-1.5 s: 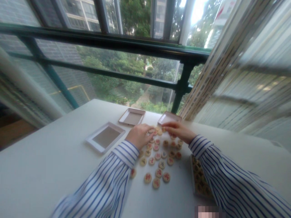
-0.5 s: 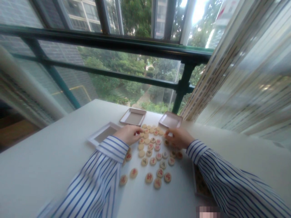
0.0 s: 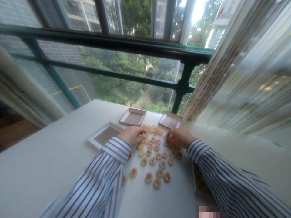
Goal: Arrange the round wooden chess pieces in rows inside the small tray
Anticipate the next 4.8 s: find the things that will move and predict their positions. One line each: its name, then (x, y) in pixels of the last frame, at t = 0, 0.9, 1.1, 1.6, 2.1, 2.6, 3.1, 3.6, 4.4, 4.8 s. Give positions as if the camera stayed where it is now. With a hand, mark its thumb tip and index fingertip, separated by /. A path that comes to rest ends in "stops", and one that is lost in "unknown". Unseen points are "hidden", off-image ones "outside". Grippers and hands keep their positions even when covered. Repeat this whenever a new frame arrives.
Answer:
round wooden chess piece: hidden (148, 139) (146, 139) (146, 139) (147, 131) (145, 132) (134, 139) (133, 146) hidden hidden
left hand: (143, 137)/(146, 134) (139, 137)/(142, 136) (139, 138)/(141, 136) (139, 137)/(142, 134) (145, 135)/(147, 128) (147, 136)/(146, 132) (135, 144)/(134, 142) (135, 146)/(135, 143) (135, 147)/(135, 145) (135, 146)/(135, 141)
right hand: (168, 138)/(168, 138) (149, 143)/(149, 141) (147, 144)/(148, 141) (147, 142)/(147, 141) (149, 132)/(149, 133) (148, 132)/(147, 134) (149, 135)/(148, 136) (148, 138)/(146, 138) (145, 147)/(145, 144) (140, 148)/(143, 145)

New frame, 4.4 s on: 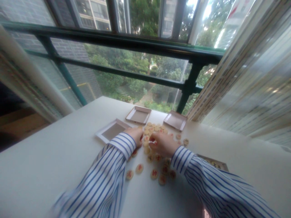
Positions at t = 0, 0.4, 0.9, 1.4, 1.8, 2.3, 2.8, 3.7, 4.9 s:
round wooden chess piece: (147, 151) (147, 146) (147, 144) (150, 136) (151, 132) (150, 132) (146, 139) (142, 149) hidden
round wooden chess piece: hidden hidden hidden hidden hidden hidden hidden (153, 145) (148, 140)
left hand: (142, 144)/(141, 142) (141, 143)/(141, 139) (141, 136)/(142, 134) (144, 133)/(145, 130) (151, 135)/(151, 129) (152, 136)/(152, 133) (146, 142)/(145, 142) (144, 149)/(144, 149) (141, 145)/(145, 137)
right hand: (151, 144)/(151, 142) (146, 145)/(149, 143) (147, 145)/(149, 143) (151, 136)/(151, 137) (154, 132)/(154, 133) (154, 132)/(153, 133) (158, 134)/(156, 136) (155, 147)/(153, 144) (150, 144)/(149, 143)

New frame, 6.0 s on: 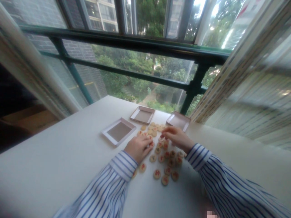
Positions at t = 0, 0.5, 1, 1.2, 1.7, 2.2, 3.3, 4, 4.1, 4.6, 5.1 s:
round wooden chess piece: (161, 135) (173, 135) (175, 135) hidden hidden hidden hidden hidden hidden hidden hidden
left hand: (152, 147)/(154, 142) (154, 148)/(154, 146) (154, 148)/(155, 142) (154, 137)/(156, 133) (153, 125)/(154, 122) (155, 126)/(156, 123) (152, 125)/(153, 121) (147, 123)/(148, 118) (146, 124)/(147, 119) (145, 125)/(146, 120) (144, 129)/(145, 127)
right hand: (164, 135)/(161, 135) (174, 134)/(172, 134) (176, 135)/(175, 134) (177, 134)/(175, 132) (170, 134)/(171, 133) (170, 130)/(170, 131) (173, 128)/(168, 127) (169, 134)/(169, 132) (169, 134)/(169, 133) (169, 135)/(170, 135) (169, 135)/(168, 133)

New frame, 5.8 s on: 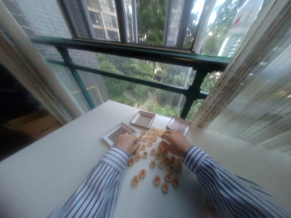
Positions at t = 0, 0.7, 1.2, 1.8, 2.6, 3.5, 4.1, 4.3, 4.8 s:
round wooden chess piece: hidden (137, 151) (137, 151) (137, 151) (137, 149) (135, 148) (135, 144) (137, 140) (139, 138)
left hand: (140, 144)/(138, 142) (140, 141)/(139, 140) (135, 135)/(137, 132) (138, 137)/(139, 133) (127, 132)/(128, 129) (128, 133)/(130, 132) (128, 133)/(130, 131) (130, 134)/(132, 131) (140, 142)/(140, 135)
right hand: (164, 143)/(162, 139) (161, 143)/(159, 139) (153, 143)/(151, 139) (140, 142)/(138, 139) (137, 144)/(141, 146) (136, 151)/(139, 148) (136, 144)/(138, 144) (139, 139)/(138, 140) (142, 138)/(140, 138)

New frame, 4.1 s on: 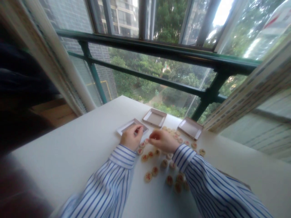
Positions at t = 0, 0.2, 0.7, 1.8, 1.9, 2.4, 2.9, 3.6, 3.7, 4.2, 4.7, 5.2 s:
round wooden chess piece: (148, 140) (152, 136) (154, 135) (151, 146) (151, 147) hidden hidden hidden hidden hidden hidden hidden
left hand: (143, 129)/(143, 127) (144, 130)/(145, 127) (154, 139)/(154, 132) (150, 147)/(154, 146) (151, 147)/(153, 147) (151, 147)/(154, 147) (151, 148)/(153, 146) (154, 143)/(157, 137) (155, 142)/(157, 138) (155, 142)/(158, 138) (155, 143)/(157, 138) (152, 139)/(153, 135)
right hand: (150, 141)/(150, 141) (153, 136)/(152, 137) (157, 135)/(154, 135) (165, 133)/(162, 132) (167, 132)/(164, 131) (169, 139)/(167, 137) (168, 140)/(168, 139) (168, 136)/(166, 137) (167, 135)/(166, 137) (170, 133)/(167, 138) (170, 137)/(166, 135) (170, 141)/(168, 137)

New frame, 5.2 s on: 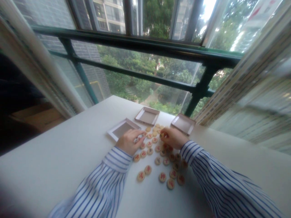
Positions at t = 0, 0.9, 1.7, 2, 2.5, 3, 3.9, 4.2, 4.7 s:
round wooden chess piece: (148, 129) (148, 129) (148, 129) (148, 129) (148, 129) (148, 129) (148, 128) (150, 122) (150, 124)
left hand: (144, 138)/(145, 134) (142, 136)/(143, 131) (135, 162)/(133, 150) (137, 164)/(136, 151) (139, 133)/(142, 129) (143, 124)/(146, 122) (149, 129)/(150, 129) (150, 123)/(150, 122) (150, 123)/(150, 123)
right hand: (163, 138)/(161, 134) (163, 139)/(162, 135) (198, 151)/(195, 149) (191, 147)/(188, 145) (175, 134)/(174, 133) (181, 130)/(179, 131) (168, 130)/(165, 130) (168, 130)/(163, 129) (161, 128)/(158, 126)

